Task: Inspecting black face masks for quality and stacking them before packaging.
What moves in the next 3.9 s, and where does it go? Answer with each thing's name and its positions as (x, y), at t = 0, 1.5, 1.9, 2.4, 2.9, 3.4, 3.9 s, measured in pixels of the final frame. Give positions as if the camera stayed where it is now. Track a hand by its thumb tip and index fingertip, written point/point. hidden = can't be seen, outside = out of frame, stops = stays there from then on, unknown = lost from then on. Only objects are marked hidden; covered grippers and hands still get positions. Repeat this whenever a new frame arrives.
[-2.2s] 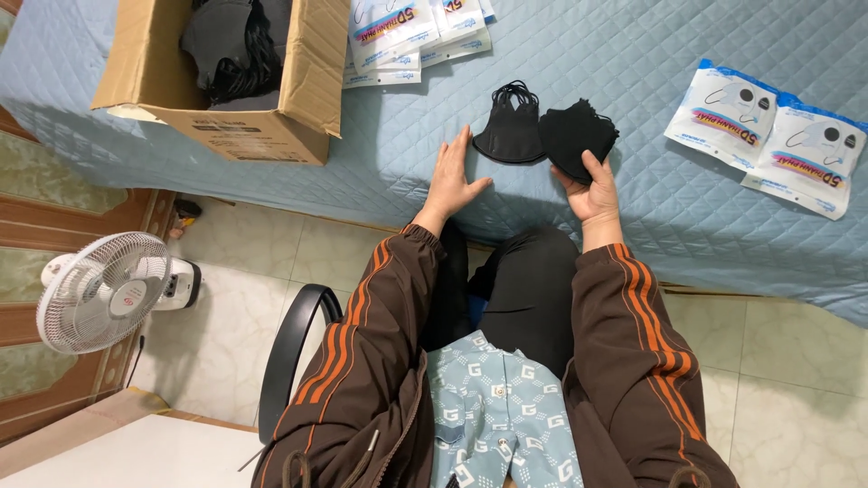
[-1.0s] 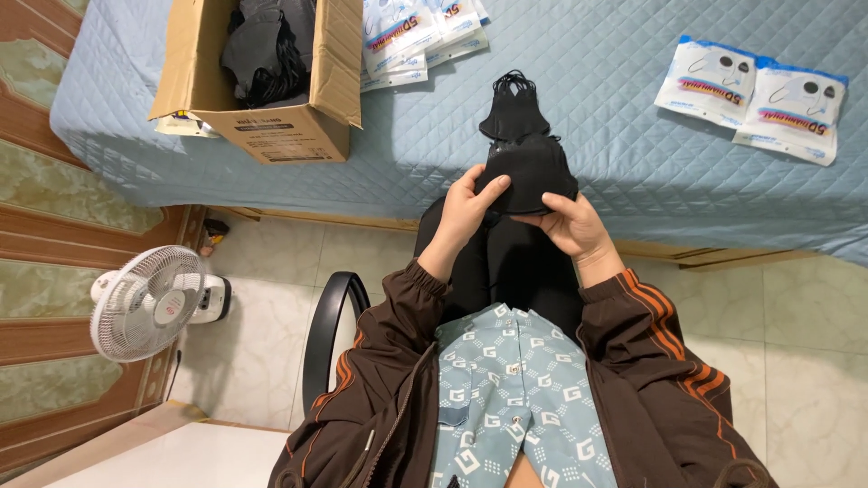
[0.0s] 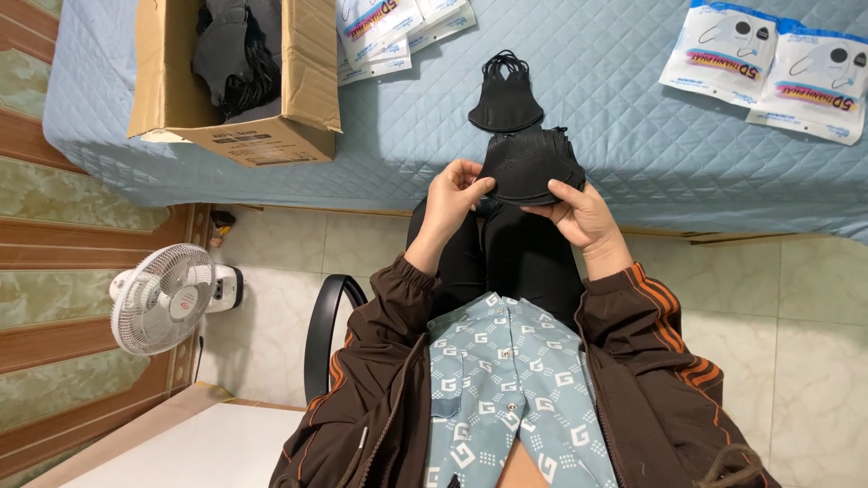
bunch of black face masks: (536, 167) (601, 166) (598, 167) (562, 171) (560, 176) (561, 179) (569, 176)
black face mask: (523, 167) (508, 100) (512, 101) (504, 100) stops
left hand: (491, 181)/(481, 171) (480, 112)/(472, 101) (486, 113)/(477, 97) (524, 184)/(525, 162) (519, 189)/(514, 164) (507, 185)/(503, 184) (496, 176)/(496, 175)
right hand: (550, 183)/(543, 161) (622, 179)/(615, 166) (627, 179)/(615, 162) (600, 182)/(580, 164) (576, 198)/(573, 167) (572, 203)/(570, 172) (578, 196)/(574, 169)

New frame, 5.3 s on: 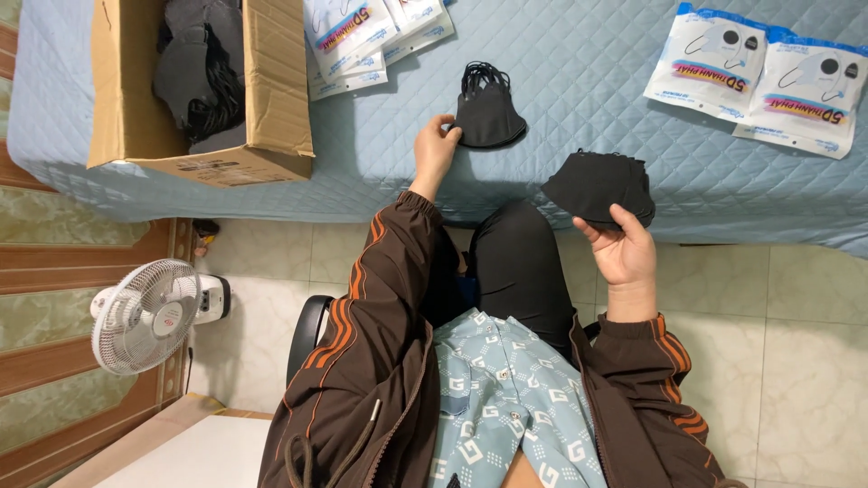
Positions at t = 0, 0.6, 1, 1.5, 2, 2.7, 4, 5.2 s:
bunch of black face masks: (601, 188) (556, 194) (528, 214) (514, 246) (524, 263) (532, 248) (615, 214) (546, 203)
black face mask: hidden hidden hidden hidden (510, 251) (465, 225) (477, 83) (483, 121)
left hand: (459, 131)/(452, 120) (491, 193)/(500, 180) (501, 223)/(501, 224) (494, 248)/(497, 230) (470, 255)/(468, 245) (421, 241)/(422, 223) (439, 103)/(443, 104) (461, 170)/(484, 162)
right hand: (616, 208)/(611, 192) (568, 220)/(568, 195) (541, 232)/(537, 207) (543, 251)/(519, 228) (547, 269)/(519, 251) (544, 262)/(526, 239) (636, 236)/(627, 207) (566, 218)/(553, 198)

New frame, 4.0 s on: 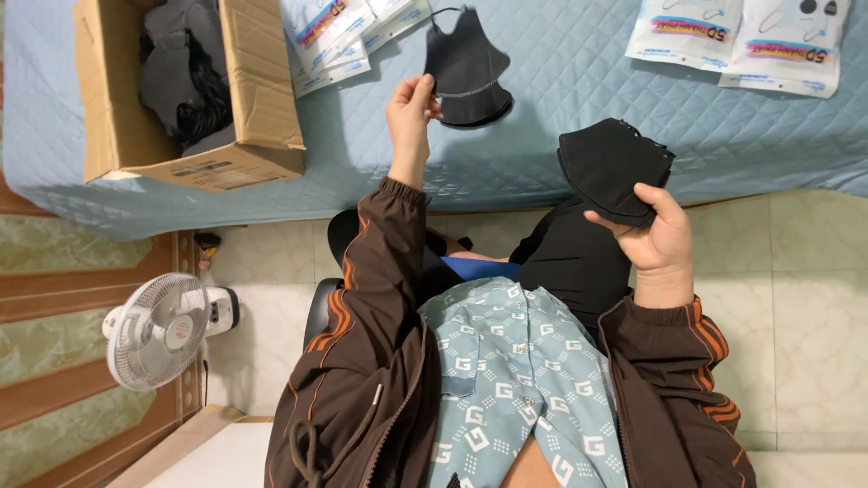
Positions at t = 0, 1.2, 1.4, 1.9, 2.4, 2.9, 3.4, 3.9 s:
bunch of black face masks: (613, 169) (544, 164) (510, 187) (490, 183) (510, 201) (524, 189) (561, 167) (593, 175)
black face mask: (464, 57) (473, 94) (473, 94) (473, 94) (473, 94) (473, 94) (473, 94) hidden
black face mask: hidden hidden hidden hidden hidden (501, 186) (486, 159) (474, 66)
left hand: (428, 79)/(431, 81) (456, 140)/(478, 132) (472, 186)/(482, 161) (461, 195)/(464, 179) (473, 202)/(466, 191) (467, 200)/(466, 196) (446, 177)/(448, 168) (443, 94)/(439, 82)
right hand: (636, 188)/(625, 161) (565, 175)/(550, 158) (528, 193)/(516, 176) (546, 218)/(501, 182) (530, 217)/(510, 197) (534, 210)/(519, 189) (570, 182)/(558, 169) (614, 182)/(596, 169)

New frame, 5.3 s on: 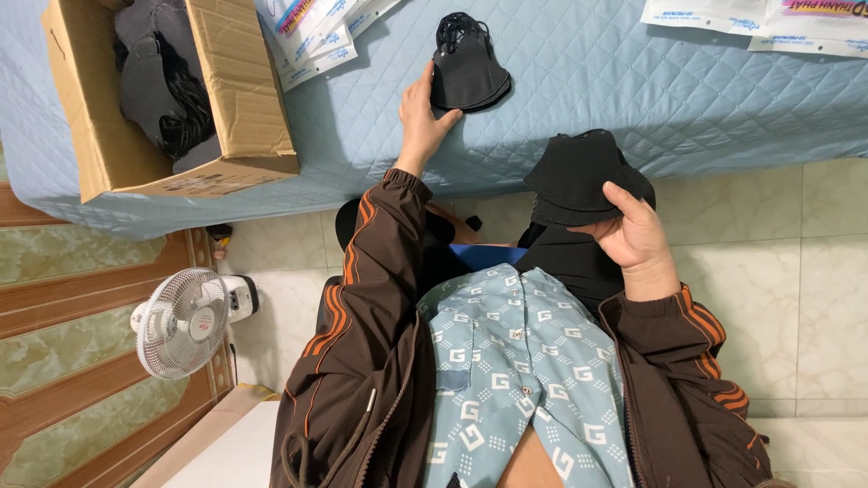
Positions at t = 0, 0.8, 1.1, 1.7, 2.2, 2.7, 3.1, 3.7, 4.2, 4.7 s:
bunch of black face masks: (583, 179) (583, 180) (577, 176) (507, 182) (516, 199) (525, 192) (574, 181) (586, 186) (579, 186) (574, 188)
black face mask: hidden hidden hidden (491, 170) (489, 179) (483, 174) (431, 142) (465, 79) (467, 77) (479, 86)
left hand: (461, 109)/(430, 61) (504, 93)/(521, 64) (504, 98)/(517, 71) (469, 186)/(468, 178) (460, 194)/(456, 186) (448, 187)/(448, 180) (406, 147)/(404, 139) (436, 91)/(430, 77) (443, 86)/(433, 75) (460, 100)/(443, 89)
right hand: (607, 187)/(591, 168) (606, 188)/(588, 173) (602, 183)/(582, 172) (528, 192)/(511, 173) (522, 208)/(505, 192) (536, 199)/(521, 182) (594, 190)/(578, 171) (608, 198)/(591, 181) (598, 197)/(581, 180) (599, 197)/(577, 180)

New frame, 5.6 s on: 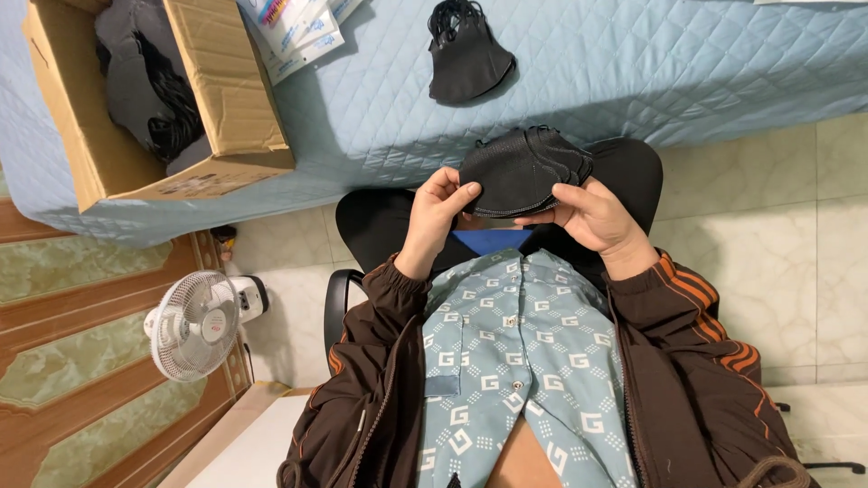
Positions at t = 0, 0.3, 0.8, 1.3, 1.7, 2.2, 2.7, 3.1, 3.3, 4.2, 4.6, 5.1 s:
bunch of black face masks: (526, 172) (529, 175) (544, 174) (540, 174) (541, 174) (556, 163) (601, 132) (590, 137) (590, 137) (546, 156) (543, 162) (559, 162)
black face mask: (510, 174) (511, 176) (502, 169) (511, 173) (511, 170) (510, 154) (478, 63) (472, 62) stops
left hand: (476, 187)/(469, 187) (478, 186)/(476, 185) (465, 182)/(464, 186) (467, 185)/(470, 178) (469, 183)/(469, 184) (464, 156)/(469, 156) (444, 71)/(445, 65) (439, 77)/(432, 66) (453, 83)/(421, 59) (503, 175)/(506, 161) (498, 175)/(494, 153) (483, 173)/(480, 174)
right hand: (553, 191)/(532, 174) (552, 193)/(533, 178) (557, 186)/(539, 173) (550, 189)/(538, 175) (550, 191)/(540, 174) (563, 183)/(558, 162) (620, 156)/(622, 161) (610, 159)/(609, 154) (609, 161)/(601, 139) (562, 180)/(555, 156) (566, 185)/(556, 167) (564, 184)/(555, 165)

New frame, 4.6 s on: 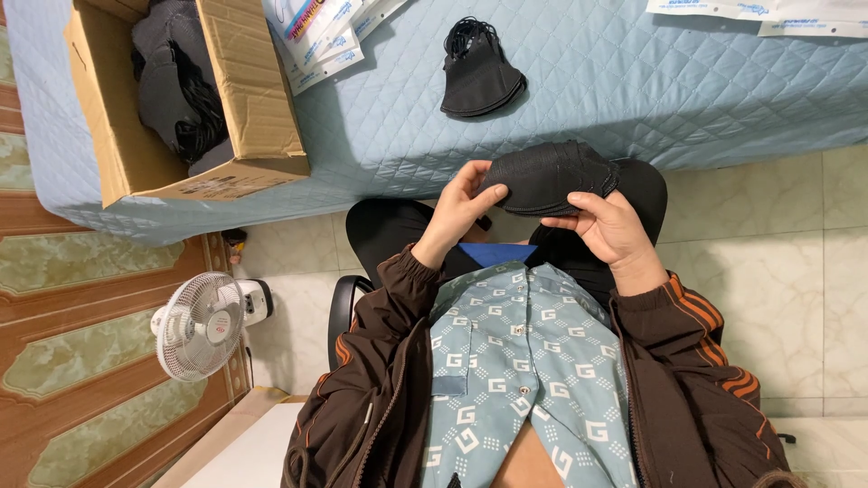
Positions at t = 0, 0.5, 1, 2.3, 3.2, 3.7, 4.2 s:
bunch of black face masks: (549, 178) (565, 178) (574, 178) (578, 175) (540, 192) (530, 233) (518, 239)
black face mask: (532, 178) (525, 174) (523, 171) (484, 80) stops
left hand: (505, 187)/(503, 167) (491, 185)/(488, 186) (488, 183)/(487, 182) (459, 96)/(442, 73) (509, 206)/(512, 197) (507, 242)/(517, 222) (505, 224)/(506, 223)
right hand: (571, 200)/(562, 182) (569, 200)/(561, 181) (572, 196)/(565, 179) (594, 192)/(582, 180) (559, 208)/(547, 190) (554, 231)/(536, 205) (535, 243)/(518, 217)

